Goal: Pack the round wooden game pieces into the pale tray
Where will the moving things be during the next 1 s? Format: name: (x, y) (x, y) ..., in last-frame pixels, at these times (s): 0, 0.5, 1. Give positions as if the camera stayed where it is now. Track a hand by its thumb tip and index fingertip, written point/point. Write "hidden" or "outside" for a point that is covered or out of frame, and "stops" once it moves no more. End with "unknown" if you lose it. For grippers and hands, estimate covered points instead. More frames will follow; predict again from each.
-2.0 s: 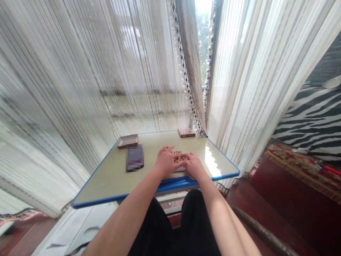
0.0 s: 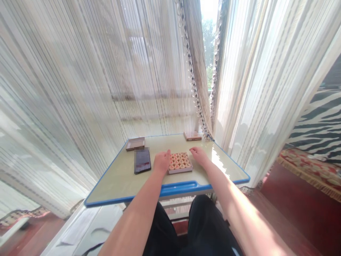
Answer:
right hand: (191, 150)/(187, 150) (188, 153)/(184, 154) (186, 155)/(184, 156)

